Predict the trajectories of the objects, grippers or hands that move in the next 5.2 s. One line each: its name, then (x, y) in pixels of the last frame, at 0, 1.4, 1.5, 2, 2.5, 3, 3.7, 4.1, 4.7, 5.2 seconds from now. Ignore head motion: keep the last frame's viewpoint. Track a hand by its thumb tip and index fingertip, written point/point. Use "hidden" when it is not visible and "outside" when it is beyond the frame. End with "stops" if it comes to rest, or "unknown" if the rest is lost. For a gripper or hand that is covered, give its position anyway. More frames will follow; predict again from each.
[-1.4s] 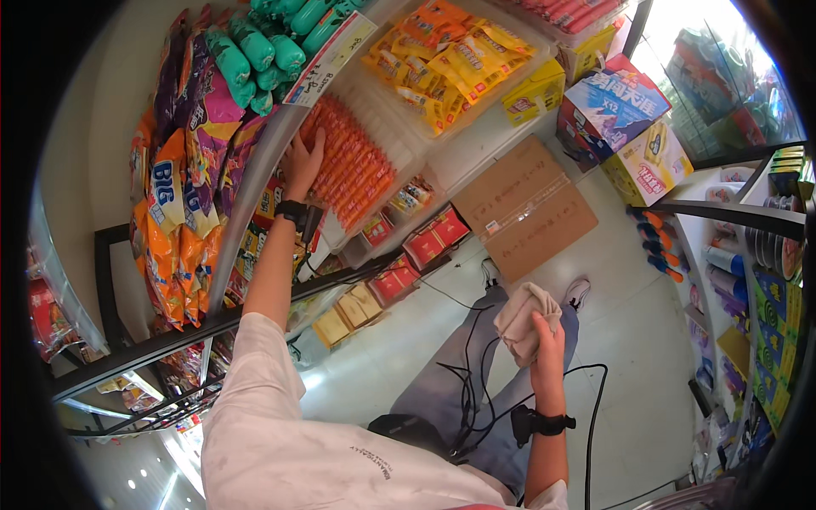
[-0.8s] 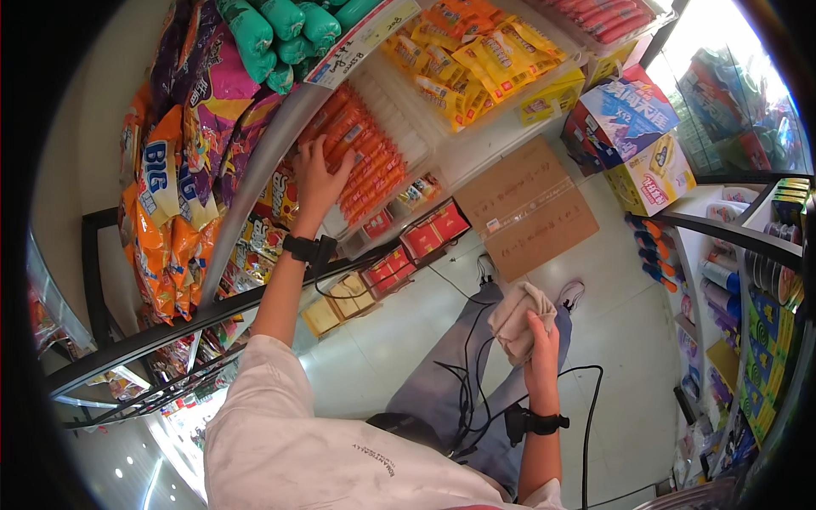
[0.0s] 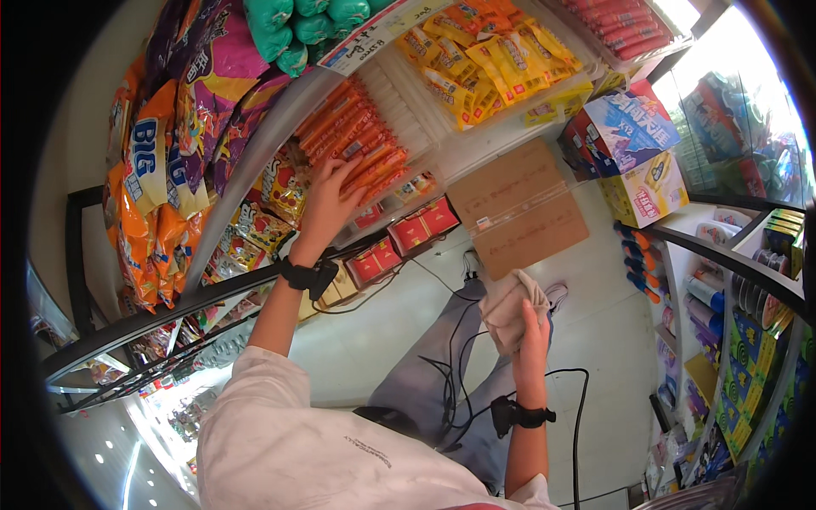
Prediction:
beige cleaning cloth: (510, 310) (444, 199) (475, 250) hidden hidden hidden hidden hidden hidden hidden
orange sausage stick: (367, 166) (385, 209) (407, 285) hidden hidden hidden hidden hidden hidden hidden
left hand: (365, 187)/(356, 162) (338, 247)/(342, 218) (367, 309)/(367, 273) unknown
right hand: (527, 301)/(521, 288) (472, 172)/(457, 155) (550, 205)/(483, 190) unknown

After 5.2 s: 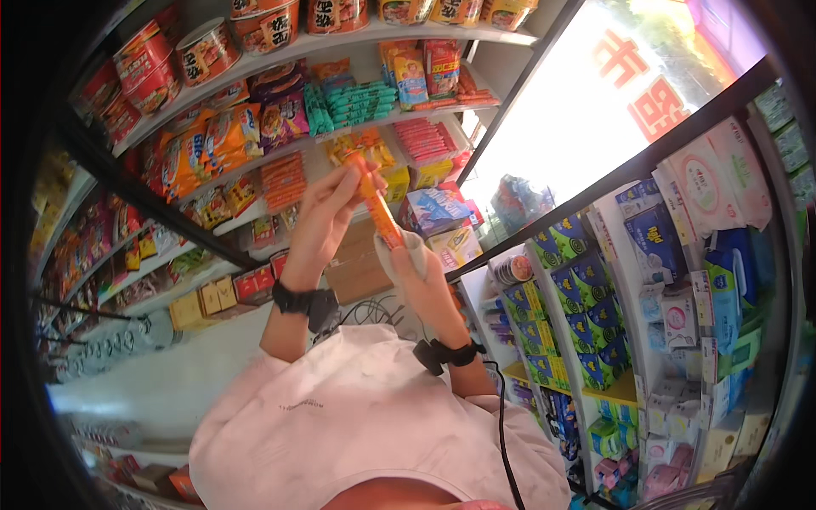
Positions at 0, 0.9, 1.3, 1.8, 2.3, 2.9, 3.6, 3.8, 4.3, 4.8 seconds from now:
beige cleaning cloth: (403, 258) (478, 226) (443, 197) (394, 196) (470, 139) (502, 116) (487, 87) (479, 88) stops
orange sausage stick: (376, 204) (470, 215) (400, 184) (386, 177) (447, 115) (483, 99) (470, 79) (466, 79) hidden hidden
left hand: (348, 170)/(371, 167) (454, 235)/(456, 207) (368, 189)/(372, 181) (382, 158)/(388, 166) (439, 104)/(436, 101) (451, 103)/(444, 100) (471, 114)/(479, 95) (473, 112)/(479, 94) (461, 113)/(460, 103) (380, 123)/(374, 115)
right hand: (396, 250)/(386, 242) (480, 210)/(472, 203) (449, 169)/(434, 173) (384, 188)/(391, 181) (467, 128)/(462, 124) (508, 104)/(506, 104) (479, 82)/(489, 82) (475, 88)/(482, 87) stops

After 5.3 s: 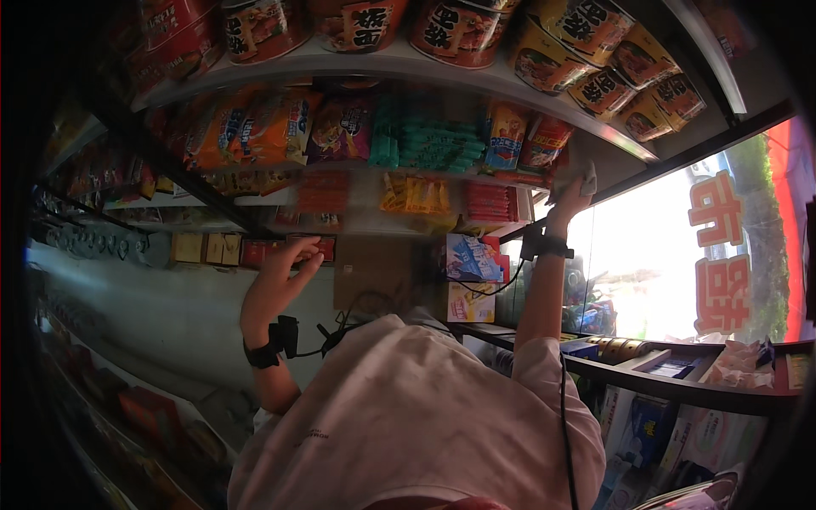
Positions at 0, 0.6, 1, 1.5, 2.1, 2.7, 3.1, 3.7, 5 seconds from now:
beige cleaning cloth: (580, 182) (502, 230) (449, 252) (369, 260) (341, 208) (384, 233) (497, 306) (501, 357) (300, 305)
orange sausage stick: hidden hidden hidden hidden hidden (366, 240) (444, 314) (556, 345) (269, 259)
left hand: (321, 258)/(319, 238) (364, 265)/(365, 258) (367, 256)/(369, 265) (326, 210)/(329, 215) (320, 197)/(323, 190) (353, 245)/(358, 247) (425, 314)/(428, 319) (440, 361)/(439, 355) (268, 244)/(278, 238)
right hand: (574, 175)/(582, 172) (525, 227)/(509, 213) (463, 242)/(456, 234) (374, 237)/(368, 238) (336, 208)/(343, 191) (404, 217)/(391, 215) (531, 295)/(514, 298) (515, 342)/(498, 341) (290, 294)/(303, 291)

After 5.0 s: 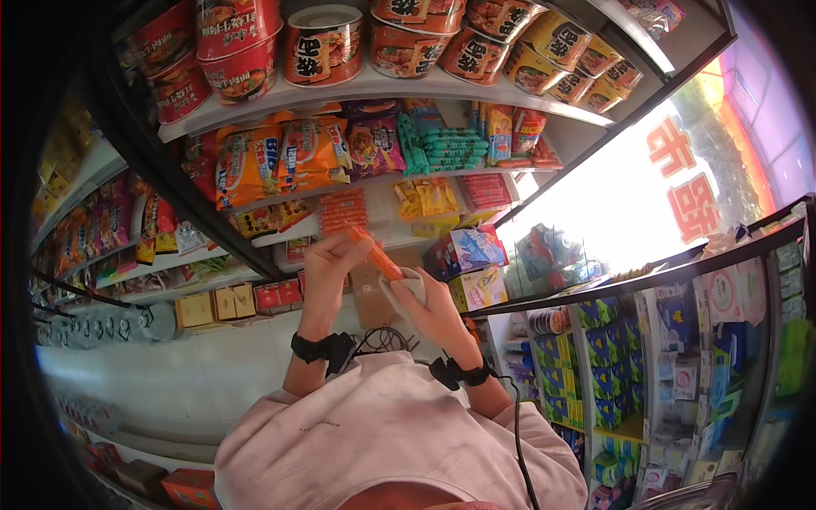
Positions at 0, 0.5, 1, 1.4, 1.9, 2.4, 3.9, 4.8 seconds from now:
beige cleaning cloth: (405, 293) (447, 272) (479, 238) (487, 199) (499, 179) (471, 181) (432, 224) (371, 235)
orange sausage stick: (377, 255) (421, 223) (447, 194) (477, 190) (443, 162) (425, 118) stops
left hand: (369, 244)/(373, 239) (429, 237)/(429, 223) (470, 206)/(463, 193) (477, 221)/(470, 176) (453, 173)/(452, 149) (440, 112)/(434, 94) (385, 218)/(381, 221) (333, 240)/(332, 241)
right hand: (398, 284)/(402, 282) (447, 255)/(432, 261) (479, 231)/(473, 231) (502, 196)/(488, 191) (509, 182)/(503, 175) (480, 176)/(476, 161) (439, 209)/(427, 205) (356, 230)/(360, 229)

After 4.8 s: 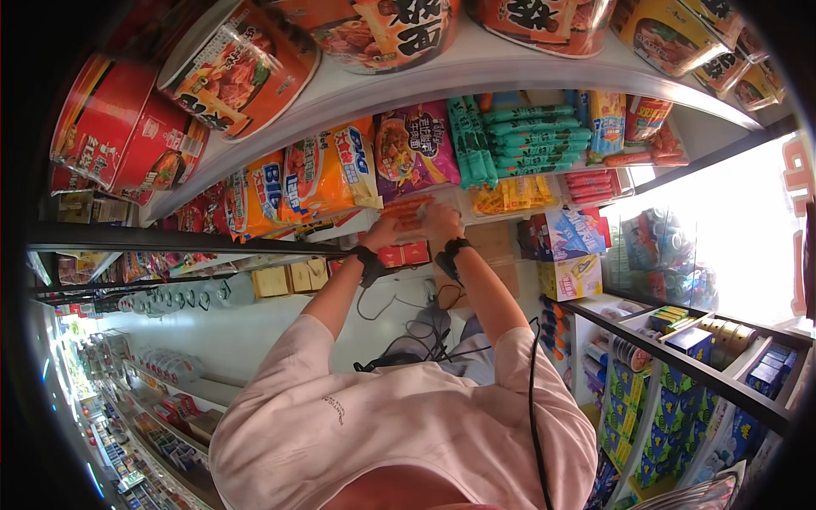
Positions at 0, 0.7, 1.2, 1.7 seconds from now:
beige cleaning cloth: (442, 223) (462, 216) (573, 250) (679, 305)
orange sausage stick: hidden (426, 227) (549, 261) (612, 311)
left hand: (397, 229)/(398, 228) (430, 231)/(429, 215) (542, 277)/(544, 259) (586, 330)/(587, 301)
right hand: (423, 218)/(429, 215) (450, 219)/(457, 205) (597, 249)/(581, 231) (699, 283)/(692, 285)

